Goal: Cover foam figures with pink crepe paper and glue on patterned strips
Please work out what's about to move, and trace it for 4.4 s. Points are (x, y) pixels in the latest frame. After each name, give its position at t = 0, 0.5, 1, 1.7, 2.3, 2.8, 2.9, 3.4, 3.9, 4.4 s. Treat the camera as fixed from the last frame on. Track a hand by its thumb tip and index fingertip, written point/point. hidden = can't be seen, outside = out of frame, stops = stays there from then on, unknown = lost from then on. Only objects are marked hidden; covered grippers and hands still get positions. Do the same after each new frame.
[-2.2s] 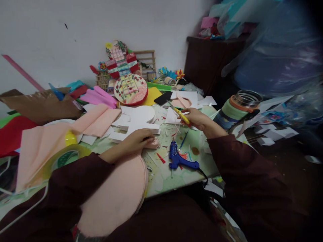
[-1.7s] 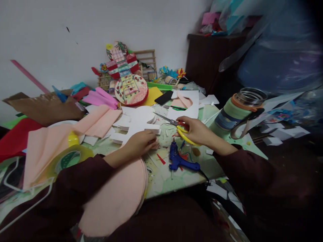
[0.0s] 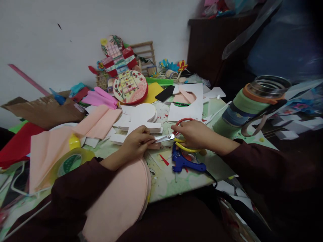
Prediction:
scissors with red and yellow handles: (176, 136) (176, 138) (173, 135) (186, 121) (186, 122) (185, 121) (185, 121) (186, 121) (186, 121) (189, 126)
white foam figure partly covered in pink crepe paper: (133, 163) (133, 163) (132, 159) (131, 162) (135, 158) (138, 159) (138, 158) (136, 161) (131, 159) (139, 121)
left hand: (153, 140)/(156, 141) (154, 139)/(156, 139) (148, 131)/(150, 131) (151, 155)/(159, 141) (158, 142)/(161, 140) (159, 143)/(160, 144) (159, 145)/(160, 145) (157, 149)/(159, 148) (154, 151)/(154, 144) (159, 138)/(159, 142)
right hand: (179, 142)/(174, 131) (179, 143)/(175, 134) (175, 141)/(173, 133) (189, 122)/(191, 119) (194, 125)/(191, 120) (191, 125)/(189, 121) (191, 124)/(189, 120) (191, 124)/(190, 120) (191, 124)/(190, 120) (193, 122)/(192, 118)

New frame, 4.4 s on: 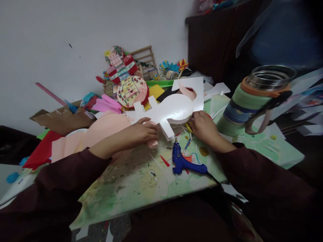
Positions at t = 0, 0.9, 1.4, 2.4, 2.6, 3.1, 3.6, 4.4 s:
scissors with red and yellow handles: (189, 126) (194, 133) (187, 146) (166, 148) (167, 149) (165, 148) (165, 148) (172, 148)
white foam figure partly covered in pink crepe paper: (137, 124) (127, 129) stops
left hand: (157, 140)/(158, 143) (145, 138)/(155, 136) (143, 138)/(150, 131) (142, 138)/(149, 132) (142, 137)/(148, 131) (141, 138)/(148, 132) (141, 138)/(148, 132) (143, 137)/(146, 140)
right hand: (193, 122)/(192, 117) (196, 133)/(195, 128) (188, 153)/(186, 137) (166, 153)/(168, 140) (166, 155)/(168, 141) (163, 154)/(166, 140) (164, 153)/(167, 142) (174, 154)/(174, 144)

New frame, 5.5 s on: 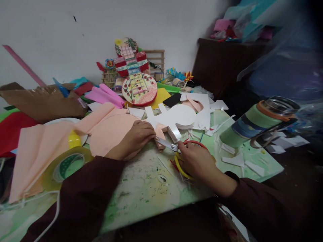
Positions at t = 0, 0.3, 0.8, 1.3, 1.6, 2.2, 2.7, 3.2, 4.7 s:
scissors with red and yellow handles: (179, 151) (178, 151) (177, 152) (190, 146) (191, 150) (206, 139) (205, 139) (208, 141) (208, 141)
blue hot glue gun: (187, 167) (187, 167) (187, 167) (187, 167) (187, 167) (187, 167) (187, 167) (186, 164) (171, 161)
left hand: (155, 135)/(156, 137) (154, 134)/(155, 136) (154, 134)/(154, 136) (156, 135)/(159, 135) (165, 143)/(163, 146) (159, 149)/(168, 145) (159, 150)/(166, 147) (165, 144)/(163, 147) (165, 140)/(164, 143)
right hand: (180, 156)/(180, 146) (179, 157)/(179, 147) (178, 157)/(179, 150) (190, 152)/(192, 143) (190, 157)/(193, 145) (208, 145)/(207, 133) (208, 144)/(206, 133) (189, 169)/(193, 165) (176, 162)/(176, 162)

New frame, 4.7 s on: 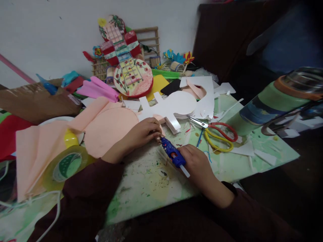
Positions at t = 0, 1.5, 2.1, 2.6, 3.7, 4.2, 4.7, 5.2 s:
blue hot glue gun: (173, 153) (193, 153) (199, 147) (195, 150) stops
left hand: (163, 133)/(163, 136) (151, 141)/(159, 139) (143, 114)/(145, 107) (159, 125)/(150, 101) (155, 120)/(152, 121) (153, 120)/(152, 119) (151, 119)/(150, 109) (148, 139)/(157, 130)
right hand: (176, 156)/(177, 156) (190, 157)/(194, 160) (195, 154)/(201, 156) (194, 156)/(197, 156) stops

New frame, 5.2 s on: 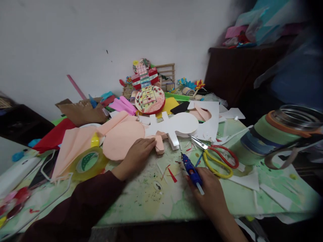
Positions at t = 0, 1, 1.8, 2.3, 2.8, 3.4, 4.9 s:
blue hot glue gun: (192, 171) (194, 176) (199, 180) (227, 202) (183, 156) (174, 143) (172, 146)
white foam figure partly covered in pink crepe paper: (145, 132) (146, 132) (113, 95) (133, 122) (156, 141) (159, 136) (155, 142)
left hand: (150, 151)/(159, 144) (160, 142)/(157, 144) (137, 126)/(132, 118) (135, 161)/(136, 148) (145, 165)/(150, 153) (154, 155)/(161, 145) (155, 157)/(160, 150)
right hand: (188, 175)/(191, 176) (189, 181)/(194, 184) (193, 184)/(196, 184) (204, 203)/(212, 191) (170, 163)/(184, 164) (172, 151)/(178, 154) (168, 156)/(176, 154)

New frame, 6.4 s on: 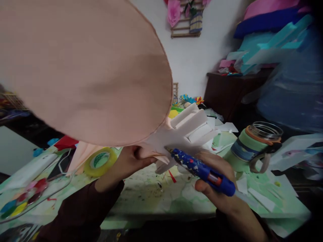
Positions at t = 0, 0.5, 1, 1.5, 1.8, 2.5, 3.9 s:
blue hot glue gun: (201, 171) (190, 176) (190, 174) (193, 172) (188, 161) (186, 145) (202, 148)
white foam figure partly covered in pink crepe paper: (147, 123) (144, 125) (142, 125) (140, 125) (148, 129) (155, 135) (162, 138)
right hand: (197, 190)/(198, 179) (181, 194)/(197, 185) (178, 185)/(197, 182) (182, 181)/(200, 181) (171, 166)/(187, 161) (177, 149)/(188, 153) (188, 157)/(192, 155)

